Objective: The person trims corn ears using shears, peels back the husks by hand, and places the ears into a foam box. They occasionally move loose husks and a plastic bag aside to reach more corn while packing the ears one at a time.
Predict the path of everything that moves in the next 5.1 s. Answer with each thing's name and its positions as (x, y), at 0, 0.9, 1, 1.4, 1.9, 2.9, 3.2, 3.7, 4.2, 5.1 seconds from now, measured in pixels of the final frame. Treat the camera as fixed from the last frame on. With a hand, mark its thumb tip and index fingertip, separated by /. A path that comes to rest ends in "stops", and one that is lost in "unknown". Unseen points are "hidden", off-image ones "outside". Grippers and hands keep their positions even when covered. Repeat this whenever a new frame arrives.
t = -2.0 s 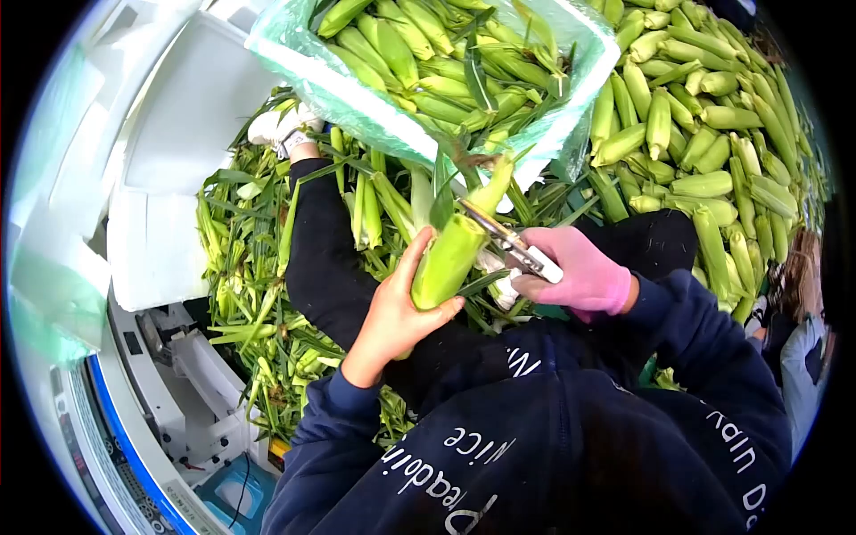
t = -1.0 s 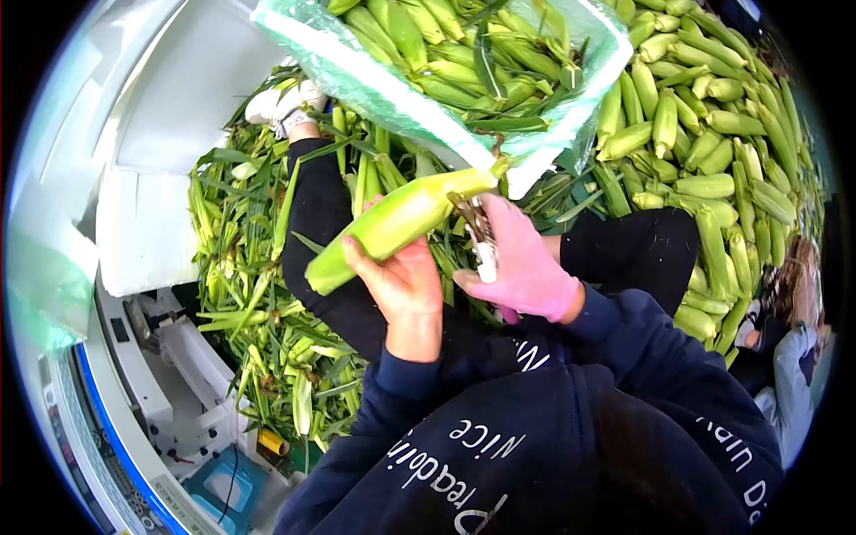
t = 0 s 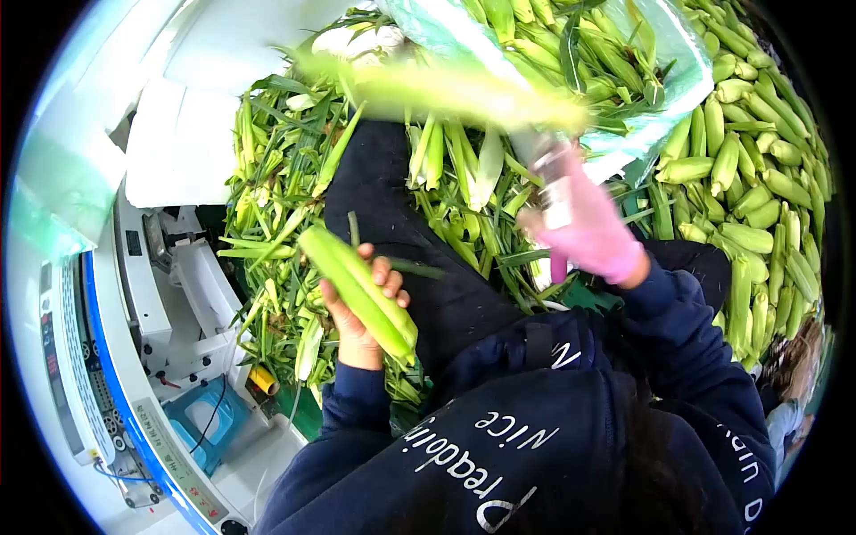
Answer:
pruning shears with pink handles: (551, 187) (659, 227) (661, 222) (645, 232) (651, 237) (792, 350) (724, 333) (707, 251) (604, 263) (605, 267)
green corn ear: (358, 292) (536, 209) (557, 225) (590, 243) (618, 220) (791, 314) hidden hidden hidden hidden
green corn ear: hidden hidden hidden hidden hidden hidden hidden (592, 38) (519, 183) (448, 201)
pale green corn husk piece: (448, 91) (488, 128) hidden hidden hidden hidden hidden hidden hidden hidden
left hand: (313, 283)/(369, 249) (552, 235)/(540, 176) (568, 250)/(563, 186) (590, 256)/(588, 203) (610, 243)/(586, 250) (609, 41)/(603, 42) (629, 72)/(632, 69) outside (534, 214)/(493, 194) (381, 158)/(405, 144)
right hand: (532, 220)/(539, 150) (638, 249)/(623, 238) (633, 244)/(622, 229) (626, 254)/(616, 227) (621, 249)/(629, 222) (792, 331)/(794, 331) (714, 331)/(718, 320) (692, 262)/(692, 231) (594, 308)/(597, 251) (587, 301)/(581, 254)

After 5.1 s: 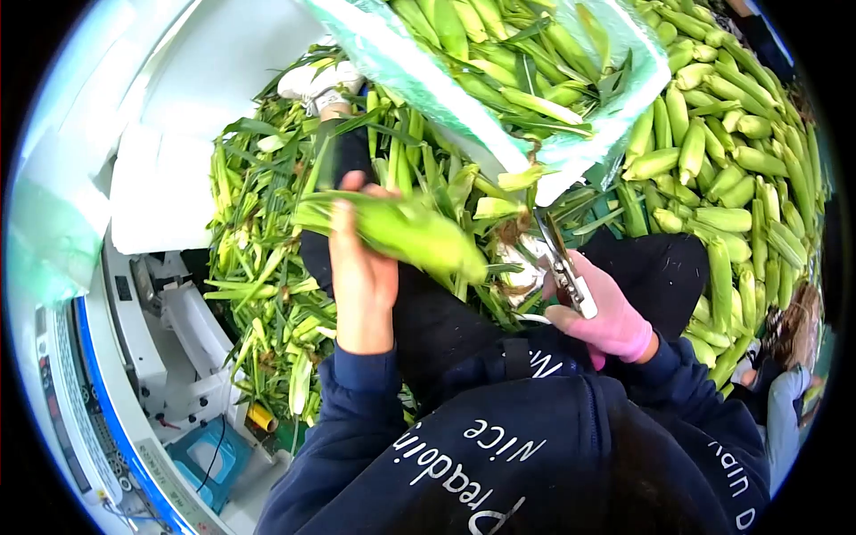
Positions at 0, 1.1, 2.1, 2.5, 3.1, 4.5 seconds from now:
pruning shears with pink handles: (566, 277) (510, 350) (558, 274) (587, 291) (574, 251) (792, 306)
green corn ear: (405, 233) (427, 285) (497, 272) (438, 243) (536, 274) (789, 275)
left hand: (338, 200)/(361, 183) (391, 219)/(435, 225) (483, 253)/(465, 189) (407, 214)/(395, 172) (534, 265)/(516, 193) (528, 226)/(545, 204)
right hand: (551, 312)/(541, 267) (517, 370)/(498, 343) (555, 318)/(535, 294) (588, 332)/(550, 300) (556, 278)/(554, 250) (784, 291)/(783, 285)

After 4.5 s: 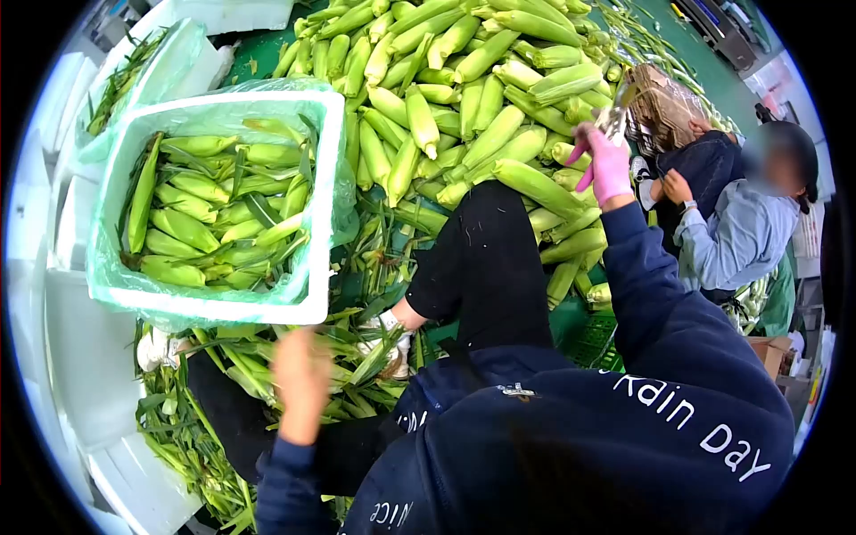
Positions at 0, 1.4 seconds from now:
left hand: (319, 349)/(311, 329) (360, 376)/(357, 356)
right hand: (586, 130)/(583, 124) (546, 301)/(532, 293)

